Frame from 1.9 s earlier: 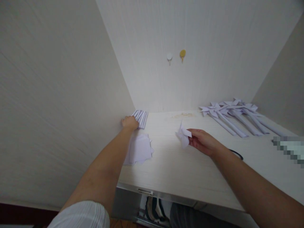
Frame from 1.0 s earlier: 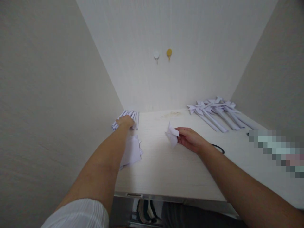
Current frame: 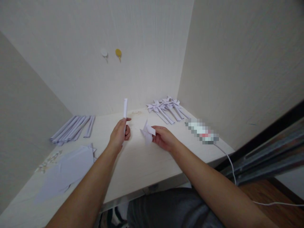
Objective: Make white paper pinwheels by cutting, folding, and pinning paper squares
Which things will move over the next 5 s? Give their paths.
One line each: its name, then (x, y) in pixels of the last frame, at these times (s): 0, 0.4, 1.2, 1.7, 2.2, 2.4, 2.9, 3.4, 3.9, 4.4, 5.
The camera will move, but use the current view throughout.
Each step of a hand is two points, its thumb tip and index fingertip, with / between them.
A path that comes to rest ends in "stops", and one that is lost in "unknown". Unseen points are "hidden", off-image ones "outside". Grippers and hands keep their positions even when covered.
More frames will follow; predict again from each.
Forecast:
white paper pinwheel head: (148, 132) (152, 128) (155, 126) (155, 126) (153, 127) (153, 127) (153, 128) (150, 131) (148, 132) stops
rolled white paper stick: (125, 118) (130, 128) (140, 129) (140, 130) (139, 130) (139, 130) (139, 131) (137, 133) stops
left hand: (128, 119)/(131, 121) (133, 123)/(136, 129) (140, 131)/(143, 131) (142, 132)/(144, 131) (141, 132)/(143, 126) (140, 132)/(143, 125) (140, 133)/(143, 129) (142, 132)/(146, 127) (141, 132)/(144, 126) (141, 132)/(144, 128) (141, 132)/(145, 129)
right hand: (148, 128)/(149, 132) (153, 123)/(154, 127) (158, 121)/(156, 121) (158, 121)/(155, 121) (157, 121)/(154, 122) (157, 121)/(154, 122) (156, 122)/(155, 124) (152, 130)/(153, 128) (151, 132)/(151, 130) stops

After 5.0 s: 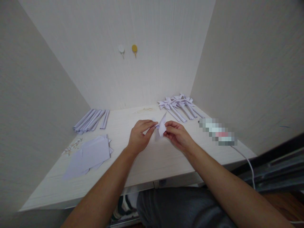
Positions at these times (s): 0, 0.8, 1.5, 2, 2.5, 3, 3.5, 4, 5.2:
white paper pinwheel head: (161, 127) (163, 128) (164, 128) (162, 129) (160, 128) (158, 134) (163, 134) (164, 134) (131, 132)
rolled white paper stick: (149, 129) (150, 130) (150, 130) (149, 130) (149, 127) (147, 127) (148, 129) (150, 133) (116, 132)
left hand: (155, 126)/(158, 124) (157, 128)/(160, 125) (159, 129)/(160, 127) (157, 127)/(160, 125) (154, 126)/(156, 121) (153, 124)/(155, 119) (154, 127)/(157, 125) (159, 133)/(160, 134) (133, 134)/(133, 137)
right hand: (163, 128)/(165, 126) (164, 127)/(167, 126) (165, 126)/(167, 126) (164, 129)/(167, 127) (164, 125)/(164, 126) (158, 130)/(157, 132) (160, 129)/(160, 130) (161, 126)/(160, 130) (133, 142)/(138, 134)

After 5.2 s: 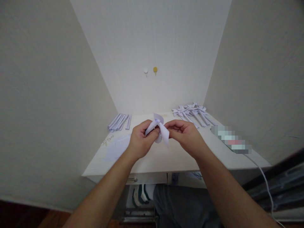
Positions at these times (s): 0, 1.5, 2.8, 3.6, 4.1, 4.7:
white paper pinwheel head: (160, 128) (192, 178) (204, 203) (204, 203) (209, 208) (204, 212)
rolled white paper stick: (150, 128) (157, 162) (169, 188) (173, 193) (175, 200) (176, 204)
left hand: (160, 130)/(159, 132) (157, 171)/(170, 153) (167, 187)/(177, 168) (165, 202)/(184, 176) (162, 205)/(187, 182) (166, 219)/(188, 189)
right hand: (161, 133)/(163, 129) (186, 187)/(185, 178) (197, 202)/(202, 202) (199, 200)/(205, 213) (205, 211)/(211, 227) (201, 218)/outside

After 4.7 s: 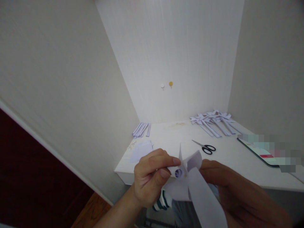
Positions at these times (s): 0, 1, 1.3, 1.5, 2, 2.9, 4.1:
white paper pinwheel head: (191, 179) (192, 178) (192, 178) (195, 173) (196, 172) (194, 172) (191, 178)
rolled white paper stick: (174, 170) (174, 176) (177, 172) (180, 162) (180, 163) (173, 158) (173, 169)
left hand: (168, 175)/(182, 165) (166, 179)/(182, 168) (168, 178)/(180, 161) (173, 167)/(182, 154) (175, 167)/(186, 158) (171, 161)/(178, 154) (167, 174)/(174, 163)

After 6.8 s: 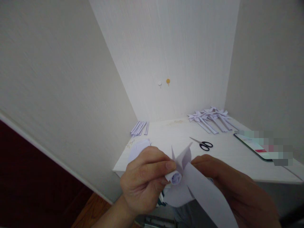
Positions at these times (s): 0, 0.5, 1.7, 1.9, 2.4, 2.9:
white paper pinwheel head: (189, 176) (189, 178) (186, 172) (187, 171) (189, 169) (189, 168)
rolled white paper stick: (173, 176) (173, 176) (170, 162) (168, 160) (165, 156) (165, 160)
left hand: (170, 180)/(178, 167) (170, 181)/(178, 166) (170, 169)/(172, 156) (166, 164)/(170, 152) (169, 164)/(166, 151) (169, 165)/(167, 156)
right hand: (194, 185)/(190, 188) (195, 182)/(190, 188) (188, 177)/(188, 186) (188, 177)/(187, 187) (189, 174)/(188, 181) (189, 173)/(187, 181)

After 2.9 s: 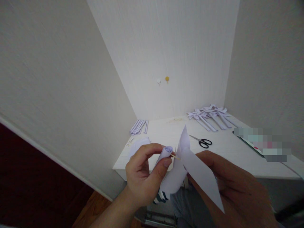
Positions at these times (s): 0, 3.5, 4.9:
white paper pinwheel head: (188, 162) (186, 171) (186, 170)
rolled white paper stick: (164, 155) (169, 164) (172, 166)
left hand: (168, 161)/(166, 151) (168, 165)/(174, 158) (175, 168)/(182, 171)
right hand: (187, 167)/(186, 175) (193, 172)/(185, 175) (194, 168)/(188, 176)

